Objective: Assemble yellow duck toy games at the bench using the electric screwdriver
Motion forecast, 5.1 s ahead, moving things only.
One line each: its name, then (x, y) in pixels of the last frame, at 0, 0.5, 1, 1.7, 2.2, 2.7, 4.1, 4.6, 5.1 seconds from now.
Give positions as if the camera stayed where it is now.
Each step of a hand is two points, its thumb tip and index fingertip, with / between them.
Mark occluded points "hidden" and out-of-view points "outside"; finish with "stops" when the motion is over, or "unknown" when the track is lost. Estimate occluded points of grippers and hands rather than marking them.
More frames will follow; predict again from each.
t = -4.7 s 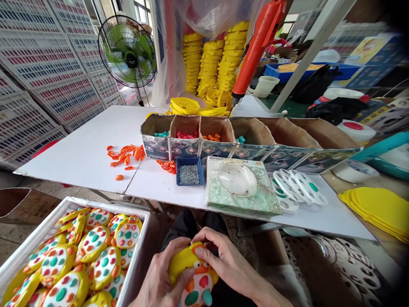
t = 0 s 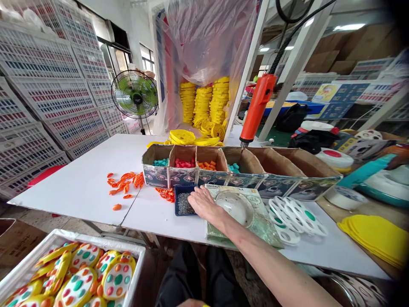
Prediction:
yellow duck toy with colored buttons: hidden hidden (205, 294) outside outside outside outside (222, 285) (233, 242)
orange electric screwdriver: (257, 108) (257, 108) (257, 108) (257, 108) (257, 108) (257, 108) (257, 108) (257, 108) (268, 99)
right hand: (195, 200)/(192, 205) (195, 197)/(192, 201) (192, 204)/(187, 207) (206, 257)/(208, 262) (207, 256)/(209, 261) (212, 263)/(215, 265) (211, 268)/(214, 262) (256, 176)/(264, 162) (241, 122)/(245, 113)

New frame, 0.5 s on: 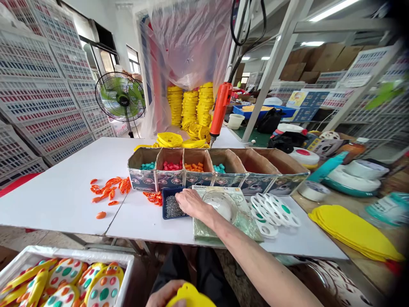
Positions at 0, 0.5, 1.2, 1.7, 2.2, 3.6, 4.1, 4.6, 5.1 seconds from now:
yellow duck toy with colored buttons: hidden (190, 296) outside outside outside outside (205, 285) (217, 241) (218, 242)
orange electric screwdriver: (220, 109) (220, 109) (220, 109) (220, 109) (220, 109) (220, 109) (220, 109) (239, 106) (257, 123)
right hand: (183, 200)/(180, 204) (178, 207)/(174, 210) (191, 259)/(193, 264) (192, 258)/(194, 263) (196, 264)/(199, 266) (195, 269)/(199, 263) (235, 176)/(242, 162) (221, 126)/(225, 118) (218, 146)/(221, 142)

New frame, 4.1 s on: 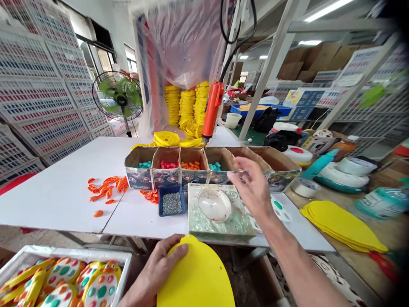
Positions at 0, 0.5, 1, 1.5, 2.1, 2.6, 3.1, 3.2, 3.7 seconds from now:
yellow duck toy with colored buttons: (196, 277) (209, 236) (210, 237) (210, 237) (209, 238) (209, 236) (210, 236) (209, 236) (209, 243)
orange electric screwdriver: (212, 110) (225, 109) (228, 126) (221, 144) (219, 148) (220, 150) (219, 153) (219, 154) (228, 116)
left hand: (189, 242)/(192, 240) (204, 205)/(201, 205) (208, 205)/(207, 207) (210, 205)/(204, 204) (207, 205)/(202, 203) (209, 205)/(204, 203) (210, 205)/(209, 206) (209, 205)/(207, 205) (206, 210)/(206, 208)
right hand: (226, 173)/(233, 160) (213, 126)/(217, 117) (208, 144)/(211, 141) (202, 157)/(206, 158) (202, 161)/(205, 155) (202, 161)/(207, 163) (201, 164)/(205, 158) (201, 166)/(203, 158) (212, 135)/(215, 130)

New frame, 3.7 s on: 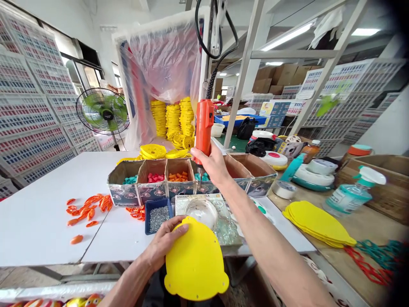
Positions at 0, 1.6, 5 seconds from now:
yellow duck toy with colored buttons: (196, 260) outside hidden
left hand: (190, 224)/(192, 222) outside/(122, 299) (117, 145)/(114, 149)
right hand: (191, 149)/(195, 144) outside unknown

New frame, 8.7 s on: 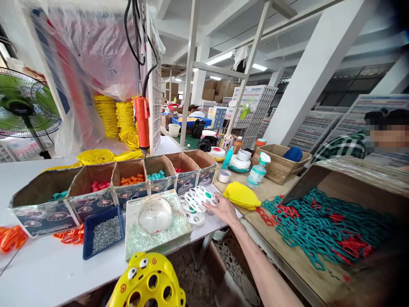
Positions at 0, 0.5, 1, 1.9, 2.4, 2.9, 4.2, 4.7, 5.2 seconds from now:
yellow duck shell with holes: hidden hidden (145, 298) hidden hidden (136, 300) (132, 287) (135, 280) (133, 284)
white perforated disc with green center: (207, 195) (208, 191) (157, 267) (152, 288) (149, 297) (147, 299) (141, 282) (139, 275) (131, 284)
right hand: (205, 203)/(212, 194) (207, 199)/(215, 187) (163, 300)/(173, 253) (170, 269)/(169, 275) (167, 281)/(169, 291) (163, 285)/(166, 292) outside/(157, 275) (144, 299)/(163, 253) (149, 296)/(158, 249)

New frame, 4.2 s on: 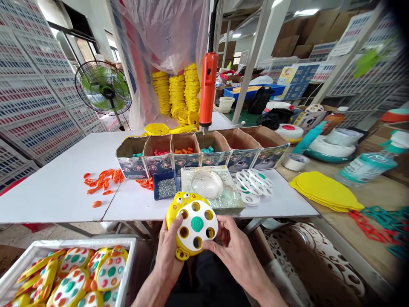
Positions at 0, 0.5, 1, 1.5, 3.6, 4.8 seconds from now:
yellow duck shell with holes: (190, 224) (192, 221) (192, 223) (192, 225) (205, 230) (193, 219)
white perforated disc with green center: (197, 224) (196, 219) (190, 222) (190, 226) (193, 240) (183, 228)
left hand: (183, 215)/(179, 208) (183, 211)/(182, 205) (179, 214)/(183, 207) (179, 217)/(181, 209) (194, 224)/(182, 198) (198, 232)/(171, 197)
right hand: (201, 240)/(209, 225) (202, 235)/(215, 212) (210, 233)/(211, 207) (216, 229)/(209, 212) (213, 263)/(212, 241) (205, 249)/(205, 221)

